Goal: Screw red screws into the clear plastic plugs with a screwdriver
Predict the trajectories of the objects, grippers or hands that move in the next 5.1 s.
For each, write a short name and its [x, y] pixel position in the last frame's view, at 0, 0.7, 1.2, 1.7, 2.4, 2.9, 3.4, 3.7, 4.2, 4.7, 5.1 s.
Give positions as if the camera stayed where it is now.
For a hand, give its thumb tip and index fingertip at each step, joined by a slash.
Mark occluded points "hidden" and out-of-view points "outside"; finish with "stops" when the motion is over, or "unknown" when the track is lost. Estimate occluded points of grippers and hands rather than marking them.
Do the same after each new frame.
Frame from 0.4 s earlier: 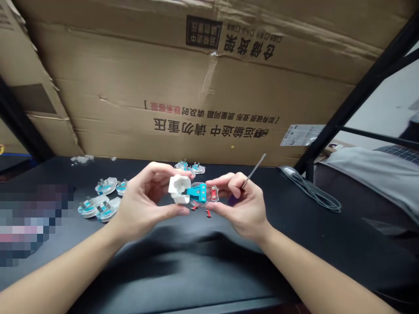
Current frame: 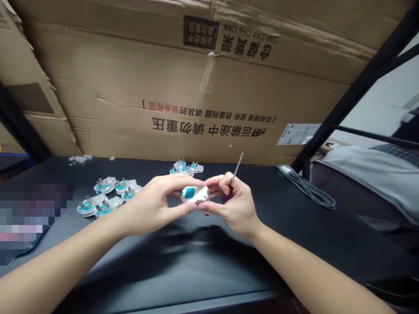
screwdriver with red and purple handle: [231, 185] [213, 196] [225, 189] [216, 191] [216, 190] [215, 196] [224, 185] [224, 186] [218, 182] stops
clear and teal plug with white cover: [194, 194] [188, 197] [190, 190] [189, 222] [182, 192] [180, 193] [184, 191] [184, 195] [181, 187] stops
small red clamp with screws: hidden hidden [211, 186] [202, 206] [184, 176] [185, 184] [183, 180] [182, 182] [179, 175] stops
left hand: [200, 209]/[210, 189] [189, 198]/[195, 179] [172, 196]/[175, 183] [197, 213]/[208, 212] [179, 182]/[189, 176] [183, 195]/[189, 184] [183, 185]/[191, 180] [179, 185]/[190, 180] [178, 179]/[186, 177] stops
right hand: [197, 210]/[227, 196] [194, 205]/[197, 200] [204, 198]/[203, 188] [195, 206]/[201, 196] [210, 188]/[207, 198] [205, 190]/[217, 214] [221, 175]/[218, 175] [221, 182]/[231, 166] [216, 181]/[220, 167] stops

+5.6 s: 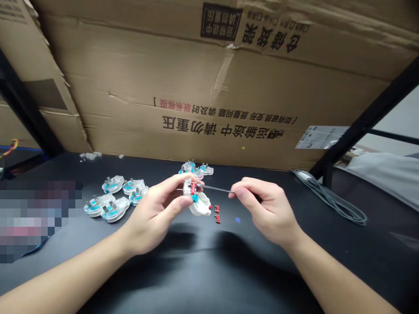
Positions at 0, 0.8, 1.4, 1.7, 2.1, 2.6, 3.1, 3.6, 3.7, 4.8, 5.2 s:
screwdriver with red and purple handle: [234, 193] [241, 198] [242, 194] [242, 191] [239, 189] [230, 186] [229, 187] [229, 192] [229, 192] [239, 188] [225, 211]
clear and teal plug with white cover: [196, 197] [201, 210] [194, 203] [193, 201] [193, 200] [184, 184] [156, 182] hidden hidden hidden [145, 184]
clear and teal plug with white cover: [187, 176] [187, 176] [187, 176] [187, 176] [187, 176] [187, 176] [187, 176] [182, 182] [179, 185] [186, 176] [213, 212]
small red clamp with screws: [193, 187] [200, 193] [195, 183] [194, 182] [195, 186] [186, 211] stops
left hand: [194, 194]/[202, 183] [198, 198]/[206, 197] [194, 191]/[203, 189] [194, 192]/[204, 188] [196, 193]/[203, 186] [187, 184]/[190, 168] [166, 184]/[170, 172] [186, 185]/[181, 173] [183, 180]/[180, 169] [191, 180]/[190, 167] [211, 194]/[209, 208]
right hand: [235, 187]/[232, 201] [232, 193]/[240, 205] [238, 194]/[246, 182] [241, 192]/[251, 177] [235, 192]/[242, 174] [227, 188]/[223, 192] [224, 188]/[222, 195] [223, 190]/[224, 200] [223, 191]/[223, 200] [227, 189]/[229, 197] [205, 229]/[208, 195]

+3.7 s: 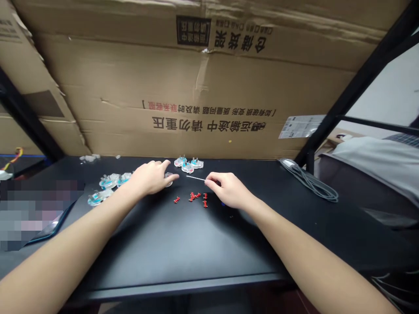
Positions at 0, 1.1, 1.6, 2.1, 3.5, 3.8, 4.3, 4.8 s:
screwdriver with red and purple handle: [212, 181] [217, 176] [202, 195] [219, 164] [218, 178] [217, 173] [218, 173] [216, 170]
clear and teal plug with white cover: [168, 178] [166, 167] [187, 192] [175, 172] [179, 183] [176, 181] stops
small red clamp with screws: hidden hidden hidden [175, 162] [179, 171] [177, 169] [177, 169] [174, 167]
left hand: [173, 174]/[171, 165] [174, 172]/[175, 161] [190, 181]/[191, 193] [176, 172]/[181, 160] [178, 179]/[185, 172] [177, 178]/[183, 174] [177, 176]/[183, 173] [176, 175]/[181, 170]
right hand: [207, 180]/[208, 189] [206, 177]/[210, 184] [187, 209]/[189, 183] [214, 167]/[208, 169] [220, 165]/[215, 165] [217, 173]/[227, 159] stops

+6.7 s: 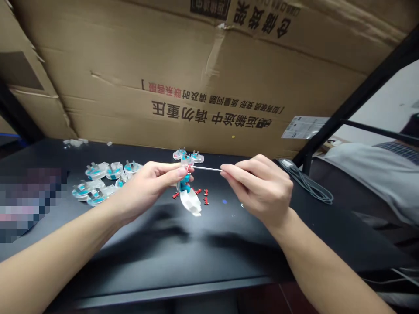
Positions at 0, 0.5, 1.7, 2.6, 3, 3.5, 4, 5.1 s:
screwdriver with red and purple handle: [230, 172] [232, 170] [232, 168] [227, 167] [230, 165] [228, 167] [205, 201] [210, 203]
clear and teal plug with white cover: [187, 188] [185, 182] [185, 181] [184, 176] [184, 175] [150, 174] hidden hidden
clear and teal plug with white cover: [188, 160] [188, 160] [188, 160] [188, 160] [188, 160] [188, 160] [191, 162] [166, 164]
small red clamp with screws: [190, 169] [187, 168] [186, 167] [184, 163] [191, 190] [202, 232] [202, 232] [193, 217]
left hand: [189, 170]/[196, 173] [188, 175]/[191, 178] [185, 174]/[190, 173] [186, 171]/[195, 164] [188, 171]/[192, 164] [157, 177]/[162, 168] [187, 165]/[192, 159] [178, 169]/[171, 161]
right hand: [226, 172]/[221, 174] [232, 165]/[233, 155] [233, 169]/[242, 153] [229, 172]/[235, 155] [226, 167]/[222, 171] [219, 172]/[221, 177] [198, 207]/[196, 204] [202, 217]/[193, 213]

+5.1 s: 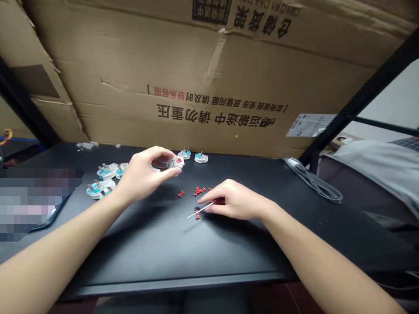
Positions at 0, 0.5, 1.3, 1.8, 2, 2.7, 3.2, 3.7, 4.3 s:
screwdriver with red and purple handle: [214, 201] [217, 196] [225, 180] [224, 183] [224, 182] [221, 190] [233, 178] [236, 175] [233, 171]
clear and teal plug with white cover: [172, 163] [187, 179] [191, 182] [193, 185] [192, 184] [185, 183] [190, 186] [188, 184] [184, 180]
small red clamp with screws: [197, 215] [197, 198] stops
left hand: [183, 169]/[176, 161] [194, 185]/[191, 177] [194, 182]/[195, 172] [194, 181]/[197, 173] [193, 181]/[198, 173] [190, 192]/[194, 183] [195, 183]/[197, 181] [195, 181]/[195, 180] [195, 179]/[193, 175]
right hand: [206, 215]/[197, 211] [208, 197]/[199, 181] [220, 177]/[220, 188] [217, 179]/[218, 194] [217, 180]/[218, 194] [209, 187]/[220, 202] [229, 171]/[234, 169] [235, 171]/[251, 166] [236, 168]/[245, 157]

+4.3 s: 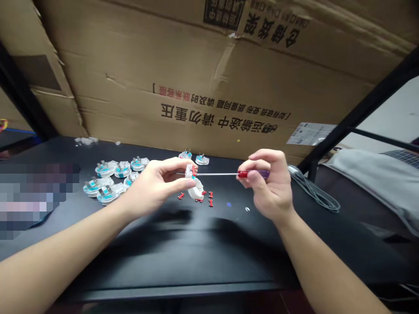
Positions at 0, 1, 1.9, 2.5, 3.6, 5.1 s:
screwdriver with red and purple handle: [238, 174] [233, 176] [234, 174] [234, 174] [230, 190] [233, 179]
left hand: [200, 181]/[197, 177] [197, 181]/[197, 171] [199, 184]/[200, 176] [201, 188]/[202, 179] [196, 197]/[200, 188] [195, 183]/[197, 181]
right hand: [242, 172]/[251, 162] [232, 176]/[226, 177] [232, 177]/[225, 176] [232, 175]/[227, 178] [219, 186]/[226, 205] [232, 174]/[233, 161]

